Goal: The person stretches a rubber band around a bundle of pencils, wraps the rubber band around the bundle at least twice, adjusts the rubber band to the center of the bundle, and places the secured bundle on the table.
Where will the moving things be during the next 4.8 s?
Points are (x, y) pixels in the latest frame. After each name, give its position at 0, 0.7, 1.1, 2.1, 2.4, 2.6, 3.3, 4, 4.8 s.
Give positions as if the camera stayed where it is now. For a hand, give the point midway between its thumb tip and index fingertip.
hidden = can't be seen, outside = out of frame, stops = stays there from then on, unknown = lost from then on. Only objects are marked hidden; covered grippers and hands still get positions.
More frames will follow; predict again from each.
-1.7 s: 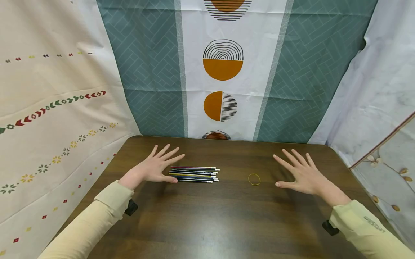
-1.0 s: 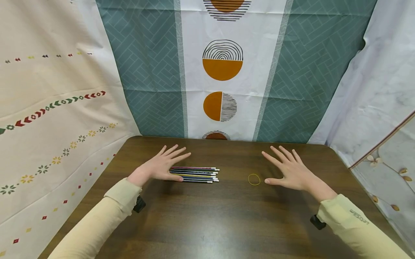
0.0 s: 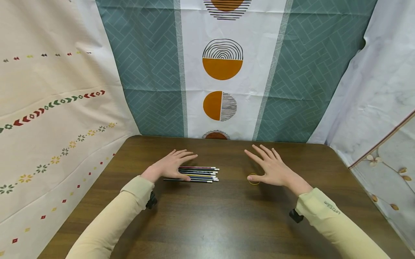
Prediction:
left hand: (191, 168) (196, 173) (198, 174) (196, 176) (196, 176) (195, 176) (196, 177) (195, 177) (198, 174)

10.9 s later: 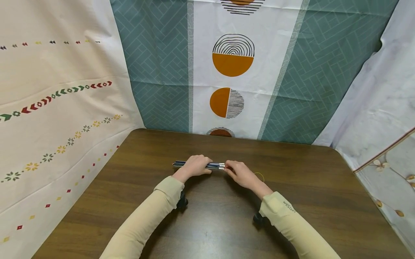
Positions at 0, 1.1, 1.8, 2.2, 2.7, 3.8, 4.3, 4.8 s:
yellow rubber band: (259, 177) (259, 177) (259, 177) (259, 177) (259, 177) (259, 177) (256, 177) (247, 178)
left hand: (209, 170) (211, 171) (210, 171) (214, 173) (214, 173) (213, 173) (216, 174) (217, 174)
right hand: (223, 171) (228, 168) (225, 169) (225, 168) (240, 164) (257, 185) (254, 181) (246, 182)

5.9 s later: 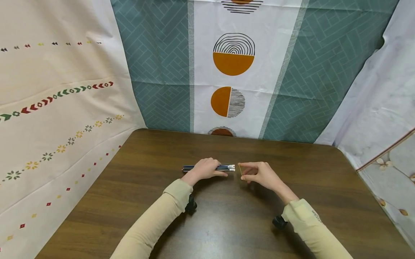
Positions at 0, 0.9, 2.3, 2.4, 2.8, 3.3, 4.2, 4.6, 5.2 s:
bundle of pencils: (209, 168) (211, 168) (214, 166) (214, 165) (211, 163) (212, 162) (211, 162) (211, 157) (211, 164)
yellow rubber band: (241, 171) (227, 168) (231, 167) (230, 166) (228, 167) (229, 164) (230, 163) (228, 156) (229, 163)
left hand: (221, 175) (224, 174) (226, 170) (226, 169) (222, 167) (223, 164) (223, 165) (221, 160) (221, 168)
right hand: (238, 172) (225, 167) (228, 171) (229, 171) (229, 175) (231, 170) (230, 171) (226, 176) (230, 159)

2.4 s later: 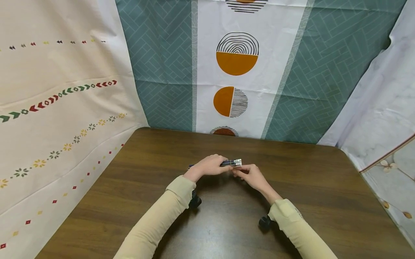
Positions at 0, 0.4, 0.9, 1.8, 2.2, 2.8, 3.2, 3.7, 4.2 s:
yellow rubber band: (232, 166) (230, 167) (231, 165) (232, 163) (230, 156) (232, 163) (232, 164) (234, 163) (232, 166)
left hand: (228, 169) (224, 167) (226, 164) (225, 165) (223, 160) (224, 168) (224, 173) (228, 171) (233, 162)
right hand: (231, 171) (231, 175) (233, 170) (233, 171) (229, 176) (232, 159) (231, 159) (236, 162) (228, 177)

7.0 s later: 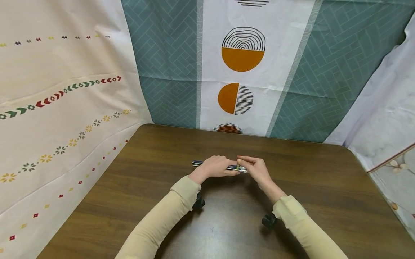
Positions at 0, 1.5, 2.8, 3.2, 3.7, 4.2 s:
bundle of pencils: (220, 166) (221, 157) (218, 157) (217, 159) (218, 163) (219, 163)
yellow rubber band: (238, 166) (235, 160) (232, 152) (234, 157) (236, 163) (236, 164)
left hand: (238, 171) (234, 159) (231, 155) (232, 161) (235, 168) (231, 170)
right hand: (236, 159) (233, 171) (240, 150) (239, 155) (235, 161) (237, 162)

